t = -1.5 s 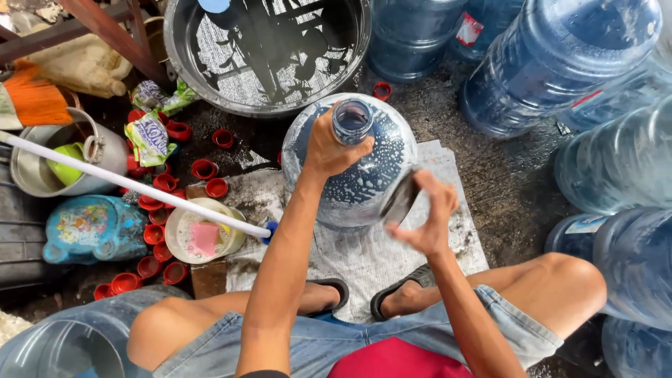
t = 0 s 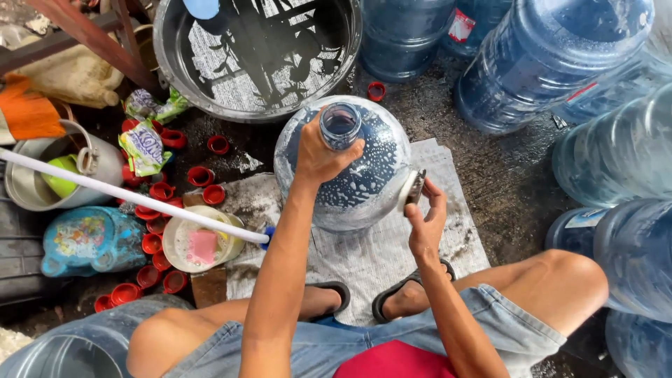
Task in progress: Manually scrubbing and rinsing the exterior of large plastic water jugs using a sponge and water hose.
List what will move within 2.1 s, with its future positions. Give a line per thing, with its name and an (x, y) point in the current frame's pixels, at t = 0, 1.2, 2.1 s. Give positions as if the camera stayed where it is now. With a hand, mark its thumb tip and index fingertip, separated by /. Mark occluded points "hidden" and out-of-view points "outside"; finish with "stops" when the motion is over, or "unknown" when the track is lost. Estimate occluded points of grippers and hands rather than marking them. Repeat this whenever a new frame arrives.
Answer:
dark scrubbing sponge: (414, 189) (421, 149) (408, 128)
right hand: (406, 195)/(424, 175) (395, 166)/(426, 142) (396, 135)/(416, 116)

